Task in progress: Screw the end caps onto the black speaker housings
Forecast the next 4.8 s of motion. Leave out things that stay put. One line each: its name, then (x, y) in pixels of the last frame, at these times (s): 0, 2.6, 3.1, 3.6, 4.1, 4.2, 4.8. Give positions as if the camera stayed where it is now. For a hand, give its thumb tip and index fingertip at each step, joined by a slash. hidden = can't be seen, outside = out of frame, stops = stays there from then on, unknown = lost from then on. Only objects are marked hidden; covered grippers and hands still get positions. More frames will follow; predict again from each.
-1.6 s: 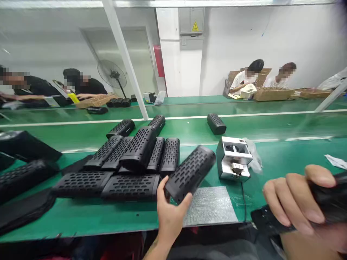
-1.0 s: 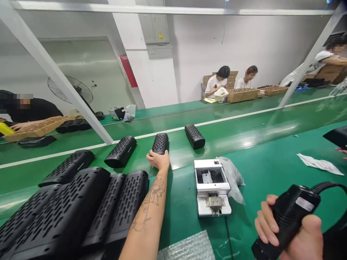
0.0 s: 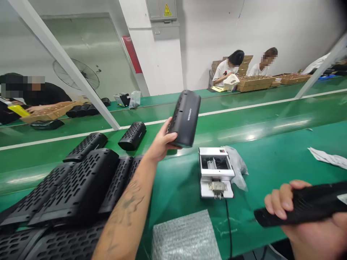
black electric screwdriver: (306, 204) (248, 183) (243, 200) outside outside outside outside
black speaker housing: (184, 119) (180, 256) (185, 246) (185, 244) (186, 241) stops
left hand: (178, 127)/(171, 120) outside/(144, 236) outside/(146, 238) outside/(146, 238) stops
right hand: outside/(293, 188) (254, 207)/(229, 177) (248, 222)/(228, 184) unknown

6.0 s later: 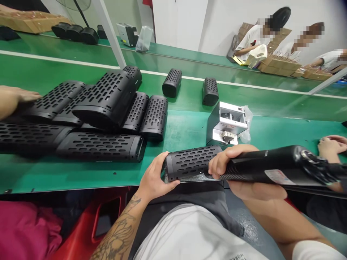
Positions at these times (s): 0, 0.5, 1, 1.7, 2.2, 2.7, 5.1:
black electric screwdriver: (271, 166) (258, 170) (285, 144) (275, 128) (244, 188) (223, 206) (236, 258)
left hand: (177, 178)/(167, 152) (177, 179)/(168, 152) (178, 179)/(169, 153) (178, 178)/(170, 153) (182, 180)/(171, 153) (182, 184)/(184, 175) (174, 181)/(182, 182)
right hand: (295, 208)/(229, 157) (289, 215)/(220, 165) (325, 153)/(259, 126) (293, 134)/(258, 121) (231, 244)/(205, 168) (233, 209)/(214, 186) outside

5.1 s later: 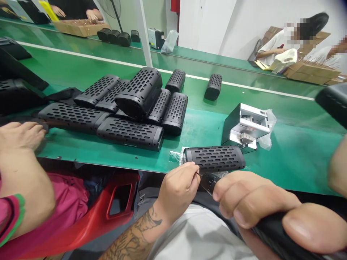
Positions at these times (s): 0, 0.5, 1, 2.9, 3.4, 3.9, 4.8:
black electric screwdriver: (271, 227) (267, 226) (263, 224) (338, 166) (335, 169) outside (306, 126)
black speaker housing: (213, 87) (213, 87) (213, 87) (213, 87) (236, 79) (222, 89) (201, 116)
left hand: (193, 170)/(201, 172) (193, 170)/(201, 173) (194, 173)/(201, 172) (188, 161)/(190, 135) (234, 90)/(227, 87) (219, 91)/(210, 85) (215, 145)/(216, 130)

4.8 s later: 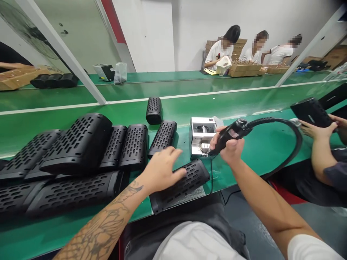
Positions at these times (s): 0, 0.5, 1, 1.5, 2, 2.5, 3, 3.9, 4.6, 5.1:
black electric screwdriver: (229, 137) (283, 145) (263, 156) (242, 168) (220, 181) (211, 172) (216, 181) (216, 132) (218, 191) (193, 203)
black speaker housing: (180, 186) (181, 197) (178, 195) (173, 181) (173, 181) (172, 182) (175, 183) (178, 183) stops
left hand: (180, 168)/(179, 151) (182, 191)/(188, 173) (173, 212)/(185, 186) (182, 194)/(177, 164) (183, 195)/(178, 165) (183, 196)/(177, 165) (185, 196)/(177, 165) (182, 195)/(178, 168) (164, 206)/(148, 177) (166, 207)/(149, 177)
right hand: (233, 142)/(218, 132) (313, 159)/(261, 134) unknown

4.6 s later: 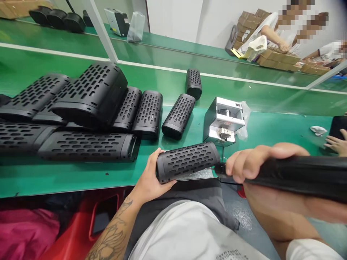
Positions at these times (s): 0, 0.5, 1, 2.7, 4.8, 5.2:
black electric screwdriver: (287, 172) (252, 178) (241, 176) (203, 201) (312, 124) (294, 128)
black speaker housing: (188, 162) (188, 162) (189, 162) (187, 162) (179, 56) (184, 75)
left hand: (170, 178)/(160, 147) (172, 179)/(161, 147) (174, 179)/(162, 147) (177, 180)/(165, 149) (180, 64)/(170, 60) (206, 84)/(197, 73)
right hand: outside/(278, 150) (273, 213)/(213, 169) (249, 206)/(206, 172) (227, 250)/(166, 179) outside/(293, 117) (335, 131)/(279, 125)

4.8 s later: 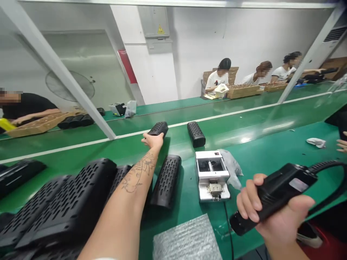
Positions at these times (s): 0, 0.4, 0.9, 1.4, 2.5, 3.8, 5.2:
black electric screwdriver: (274, 196) (273, 183) (305, 207) (230, 182) outside (246, 212) outside
black speaker housing: (157, 131) (166, 144) stops
black speaker housing: (196, 134) (196, 134) (192, 133) (162, 238) (187, 238) (189, 243) (191, 240)
left hand: (161, 132)/(153, 131) (188, 137)/(178, 130) (198, 132)/(192, 133) outside/(137, 215) outside/(154, 231) outside/(155, 243) outside/(156, 242)
right hand: (328, 208)/(257, 186) (309, 187)/(259, 178) outside/(278, 195) (233, 192)/(218, 176) outside (262, 242)/(226, 194) unknown

